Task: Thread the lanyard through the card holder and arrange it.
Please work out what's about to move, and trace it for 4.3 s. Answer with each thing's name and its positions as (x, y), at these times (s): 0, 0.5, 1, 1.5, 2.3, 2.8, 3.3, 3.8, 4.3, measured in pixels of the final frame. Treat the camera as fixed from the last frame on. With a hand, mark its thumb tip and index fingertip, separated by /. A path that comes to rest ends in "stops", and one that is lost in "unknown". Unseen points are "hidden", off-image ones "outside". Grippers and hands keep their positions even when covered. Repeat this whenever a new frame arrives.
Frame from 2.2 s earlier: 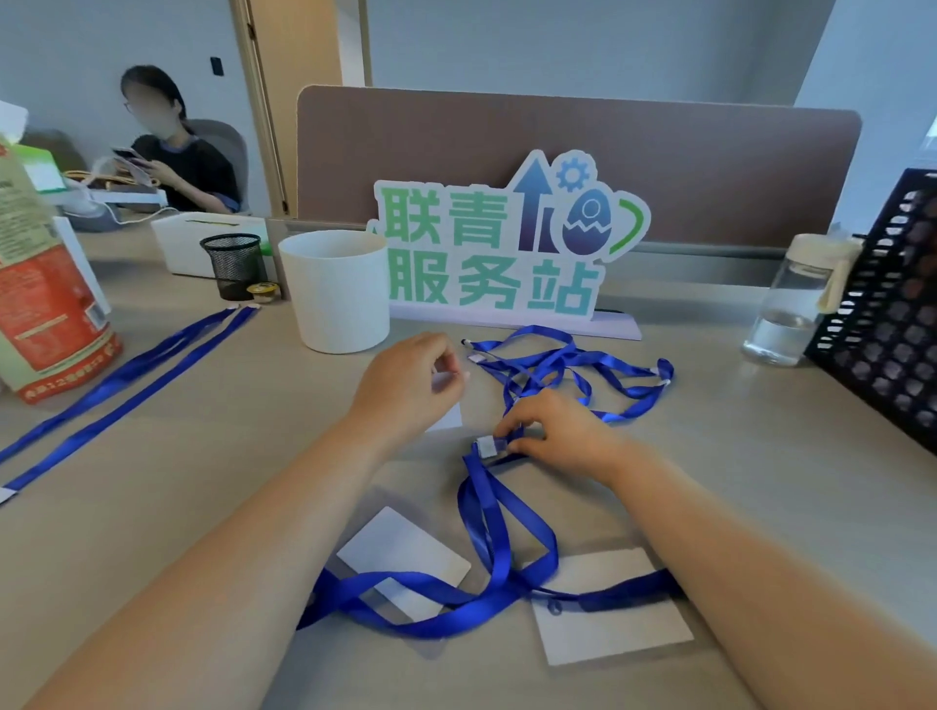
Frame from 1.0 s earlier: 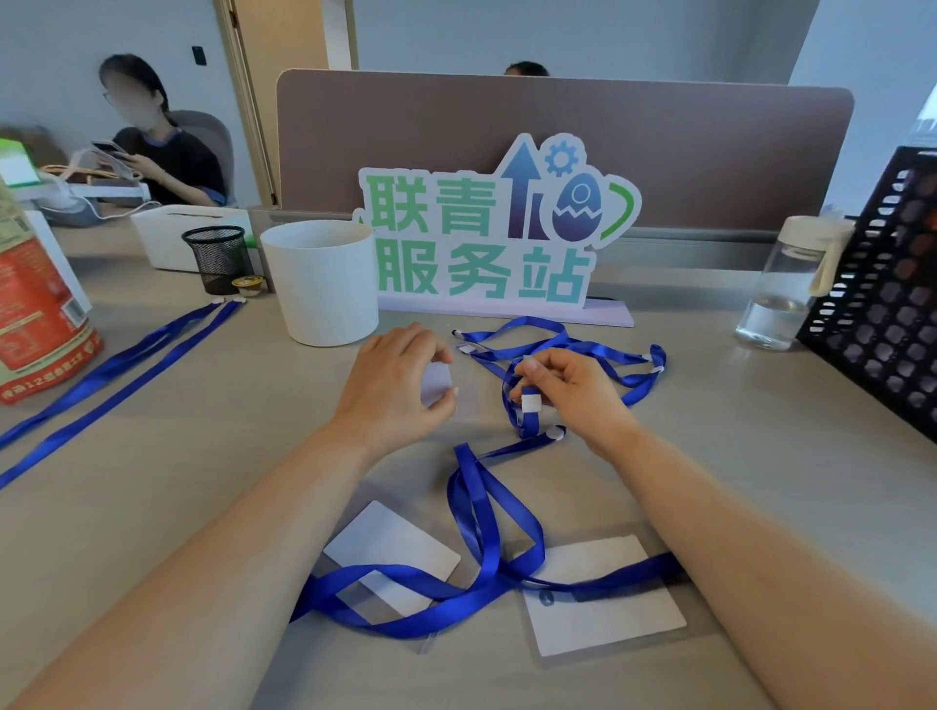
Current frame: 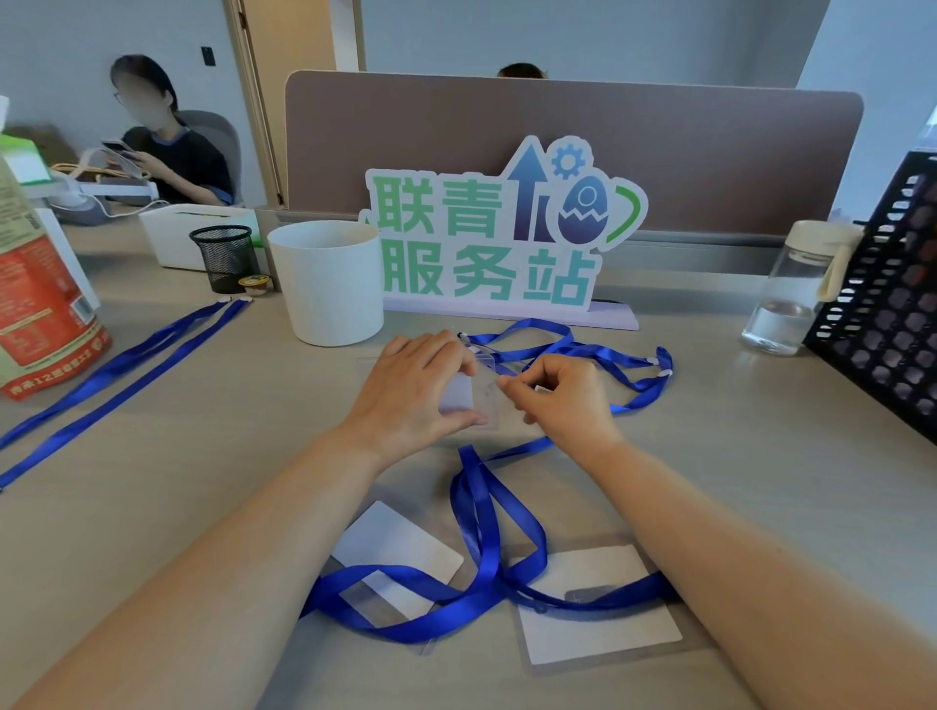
blue lanyard with white clasp: (539, 372) (537, 377) (532, 387) (534, 385) (531, 388) (533, 386) (498, 397) (449, 367) (424, 368)
clear card holder with white card: (455, 391) (452, 395) (442, 390) (446, 390) (464, 392) (465, 390) (360, 406) (250, 422) (7, 503)
left hand: (483, 420)/(464, 374) (484, 398)/(461, 375) (479, 387)/(446, 373) (487, 390)/(461, 388) (479, 396)/(478, 402) (476, 395)/(471, 400) (428, 382)/(454, 378) (335, 368)/(336, 384) (266, 359)/(232, 399)
right hand: (497, 376)/(516, 394) (497, 376)/(497, 382) (484, 406)/(482, 382) (491, 390)/(484, 378) (496, 389)/(487, 382) (495, 391)/(489, 379) (489, 400)/(484, 392) (458, 373)/(483, 384) (351, 284)/(388, 323)

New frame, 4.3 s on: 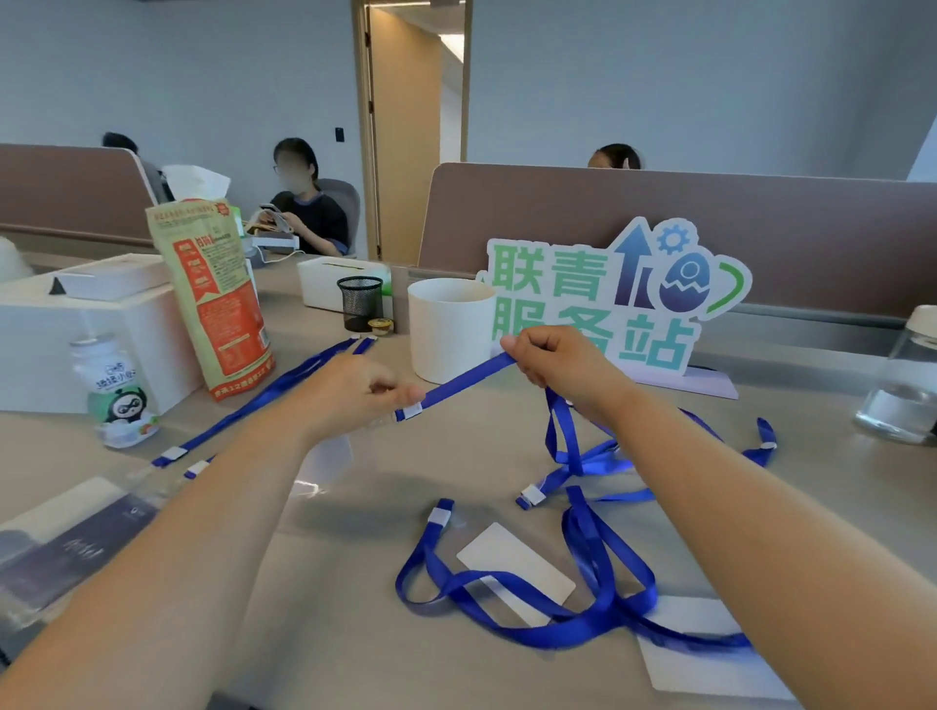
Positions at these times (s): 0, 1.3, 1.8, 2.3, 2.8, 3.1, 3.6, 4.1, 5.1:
blue lanyard with white clasp: (553, 410) (770, 306) (791, 328) (765, 409) (764, 414) (761, 442) (769, 458) (765, 476) (728, 524)
clear card holder with white card: (322, 463) (511, 407) (560, 428) (563, 474) stops
blue lanyard with white clasp: (644, 476) (644, 476) (644, 476) (689, 428) (693, 413) (685, 377) (726, 354) (738, 360) (691, 428)
left hand: (429, 389)/(401, 418) (535, 318)/(538, 334) (609, 372)/(623, 384) (620, 407)/(628, 406) (688, 357)/(691, 363) (669, 307)/(677, 327) (681, 271)/(700, 287) (671, 272)/(695, 278) (596, 461)/(589, 459)
right hand: (500, 336)/(527, 370) (811, 278)/(789, 284) (811, 280)/(786, 299) (741, 359)/(732, 355) (740, 371)/(738, 360) (744, 392)/(739, 385) (751, 408)/(748, 396) (773, 434)/(758, 427) (787, 449)/(791, 452)

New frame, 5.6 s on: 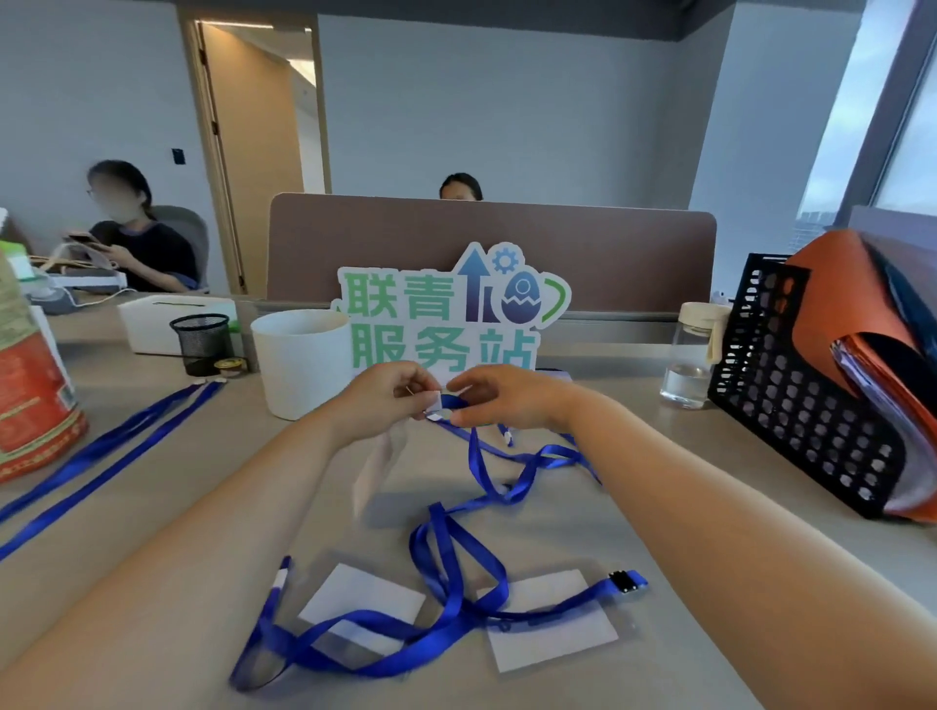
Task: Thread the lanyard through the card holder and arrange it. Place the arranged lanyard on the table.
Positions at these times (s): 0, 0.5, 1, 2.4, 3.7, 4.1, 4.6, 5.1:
blue lanyard with white clasp: (483, 466) (409, 399) (205, 480) (219, 461) (176, 425) (203, 410) (133, 411) (164, 439)
clear card holder with white card: (376, 471) (213, 485) outside outside outside stops
left hand: (434, 393)/(438, 395) (239, 336)/(255, 331) (54, 340)/(42, 344) (66, 482)/(46, 532) (135, 410)/(166, 441) (145, 399)/(152, 420) (92, 427)/(102, 426) (150, 469)/(144, 450)
right hand: (448, 423)/(444, 391) (343, 346)/(345, 377) (97, 344)/(70, 407) (144, 422)/(182, 446) (183, 438)/(194, 441) (250, 434)/(242, 431) (216, 367)/(186, 358) (221, 353)/(195, 340)

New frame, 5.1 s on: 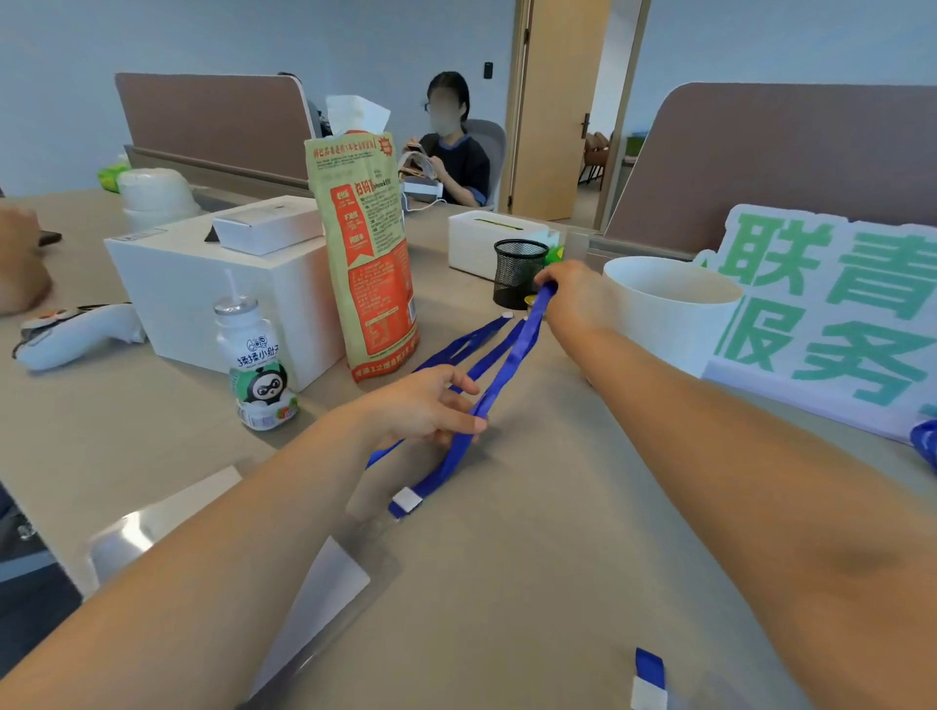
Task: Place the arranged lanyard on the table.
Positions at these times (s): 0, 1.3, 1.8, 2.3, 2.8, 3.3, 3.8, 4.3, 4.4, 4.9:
blue lanyard with white clasp: (495, 388) (461, 441) (466, 445) (475, 439) (484, 430) (498, 401) (490, 398) stops
clear card holder with white card: (319, 603) (286, 629) (281, 625) (339, 605) stops
left hand: (487, 427)/(482, 399) (408, 514)/(401, 487) (400, 508)/(395, 489) (438, 453)/(459, 441) (435, 470)/(456, 448) (480, 417)/(492, 402) (475, 423)/(479, 413) (476, 426)/(484, 421) (476, 425)/(479, 420) (474, 423)/(494, 402)
right hand: (564, 298)/(537, 275) (481, 434)/(450, 423) (499, 418)/(487, 409) (515, 415)/(490, 401) (533, 403)/(518, 394) (516, 389)/(521, 386) (515, 384)/(511, 377) (518, 383)/(496, 369) stops

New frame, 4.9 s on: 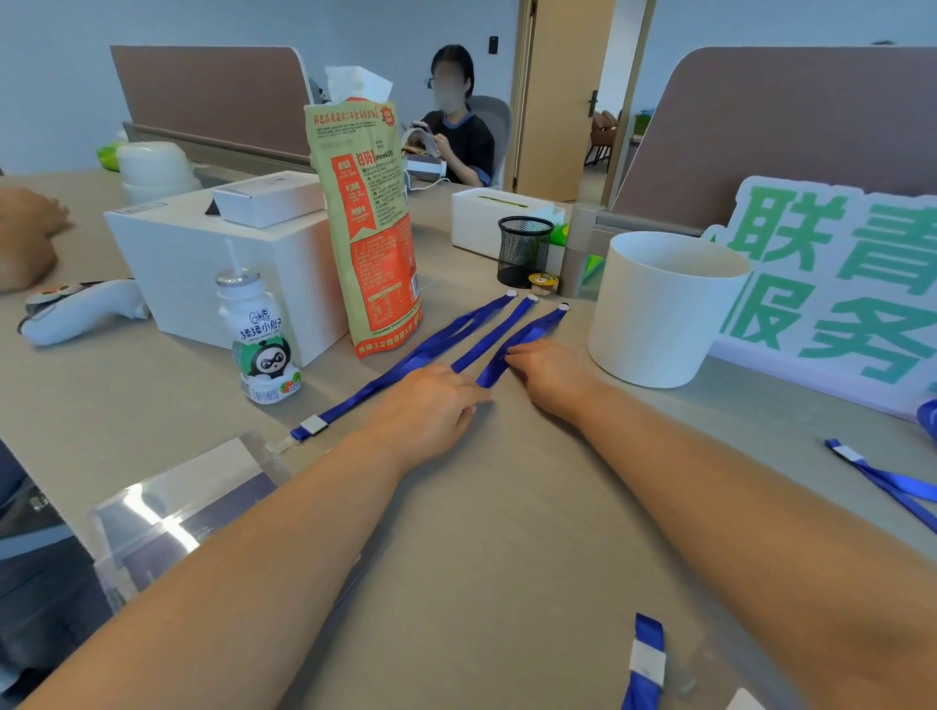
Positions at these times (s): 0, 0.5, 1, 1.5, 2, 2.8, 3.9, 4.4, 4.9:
left hand: (477, 398)/(497, 378) (470, 399)/(488, 392) (471, 400)/(481, 401) (468, 401)/(481, 398) (467, 407)/(479, 401) (452, 395)/(476, 387) (455, 402)/(479, 395) (461, 401)/(474, 398) (464, 399)/(476, 397)
right hand: (517, 363)/(500, 349) (519, 363)/(488, 334) (506, 350)/(494, 344) (504, 333)/(507, 335) (499, 327)/(506, 329) (509, 348)/(507, 349) (513, 353)/(503, 348) (506, 343)/(523, 337) (513, 329)/(529, 319)

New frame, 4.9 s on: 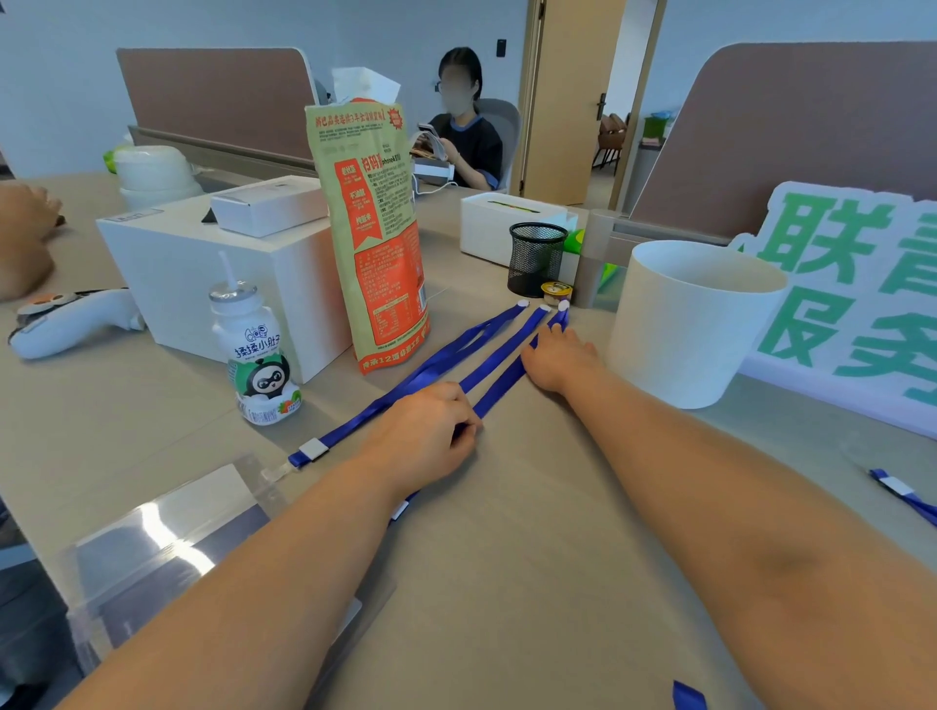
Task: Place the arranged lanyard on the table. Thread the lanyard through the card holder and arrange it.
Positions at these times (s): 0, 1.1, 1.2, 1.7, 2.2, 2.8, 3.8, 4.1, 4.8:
blue lanyard with white clasp: (496, 391) (492, 393) (493, 395) (484, 402) (482, 408) (505, 420) stops
blue lanyard with white clasp: (688, 697) (688, 697) (688, 697) (688, 697) (688, 697) (688, 697) (710, 675) (774, 635) (821, 630)
left hand: (475, 421)/(488, 418) (467, 416)/(484, 415) (471, 420)/(486, 418) (459, 457)/(461, 441) (435, 482)/(454, 449) (508, 448)/(509, 450) outside outside outside
right hand: (526, 342)/(542, 331) (543, 338)/(550, 334) (540, 340)/(551, 339) (537, 342)/(549, 341) (540, 343)/(551, 338) (599, 369)/(593, 379) outside outside outside

